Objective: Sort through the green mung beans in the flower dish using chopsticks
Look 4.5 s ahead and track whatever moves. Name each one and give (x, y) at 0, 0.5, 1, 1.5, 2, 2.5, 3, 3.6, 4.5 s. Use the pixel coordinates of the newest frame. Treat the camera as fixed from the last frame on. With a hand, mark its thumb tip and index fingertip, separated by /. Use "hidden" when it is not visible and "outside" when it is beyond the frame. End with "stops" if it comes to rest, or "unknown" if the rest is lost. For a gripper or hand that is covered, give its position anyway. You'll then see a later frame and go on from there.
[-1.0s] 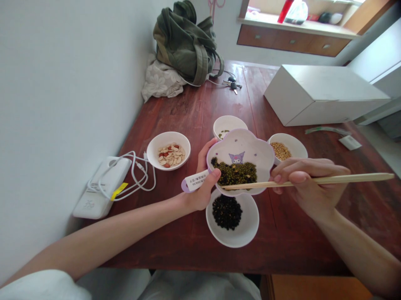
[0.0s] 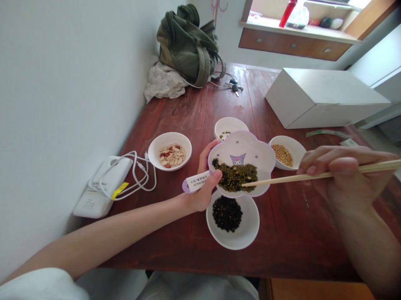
pair of wooden chopsticks: (325, 175) (323, 173) (324, 175) (321, 176) (309, 172) (309, 173) (315, 172) (307, 182) (321, 183)
right hand: (329, 162)/(313, 176) (292, 168)/(289, 182) (310, 169)/(299, 180) (289, 170)/(285, 183) (293, 171)/(284, 181) (294, 171)/(285, 182) (300, 170)/(288, 180) (295, 188)/(278, 187) (314, 198)/(276, 186)

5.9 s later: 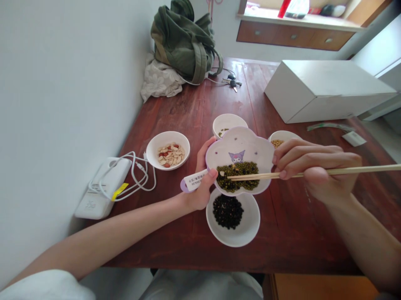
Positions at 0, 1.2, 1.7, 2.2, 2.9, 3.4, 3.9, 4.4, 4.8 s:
pair of wooden chopsticks: (316, 172) (297, 170) (298, 169) (295, 169) (307, 167) (304, 169) (301, 167) (309, 162) (306, 165)
right hand: (303, 186)/(280, 184) (296, 165)/(275, 177) (297, 163)/(277, 176) (297, 163)/(276, 177) (316, 162)/(286, 175) (312, 164)/(283, 177) (296, 164)/(278, 176) (317, 156)/(288, 170) (314, 161)/(287, 176)

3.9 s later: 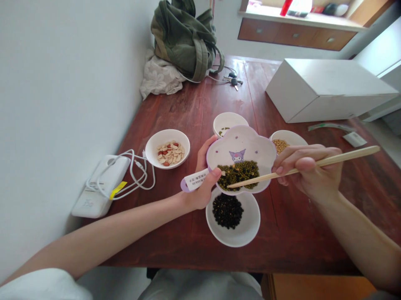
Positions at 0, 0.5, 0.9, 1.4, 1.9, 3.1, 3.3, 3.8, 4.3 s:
pair of wooden chopsticks: (303, 167) (312, 162) (308, 166) (316, 159) (310, 162) (315, 170) (320, 165) (302, 165) (314, 164)
right hand: (299, 165)/(279, 176) (321, 156)/(290, 170) (318, 161)/(288, 176) (320, 152)/(291, 168) (313, 157)/(287, 171) (305, 171)/(285, 180) (303, 163)/(285, 173) (294, 162)/(276, 174) (304, 160)/(285, 170)

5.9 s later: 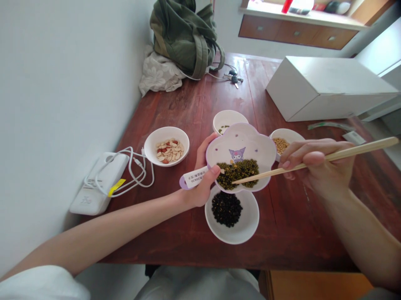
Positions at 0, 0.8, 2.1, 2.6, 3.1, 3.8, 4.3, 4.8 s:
pair of wooden chopsticks: (315, 163) (313, 163) (314, 163) (309, 165) (309, 166) (310, 165) (313, 169) (305, 171)
right hand: (308, 159)/(287, 170) (306, 163)/(284, 170) (321, 156)/(288, 171) (311, 162)/(283, 173) (315, 159)/(284, 172) (322, 155)/(287, 172) (304, 167)/(280, 175) (300, 173)/(277, 178)

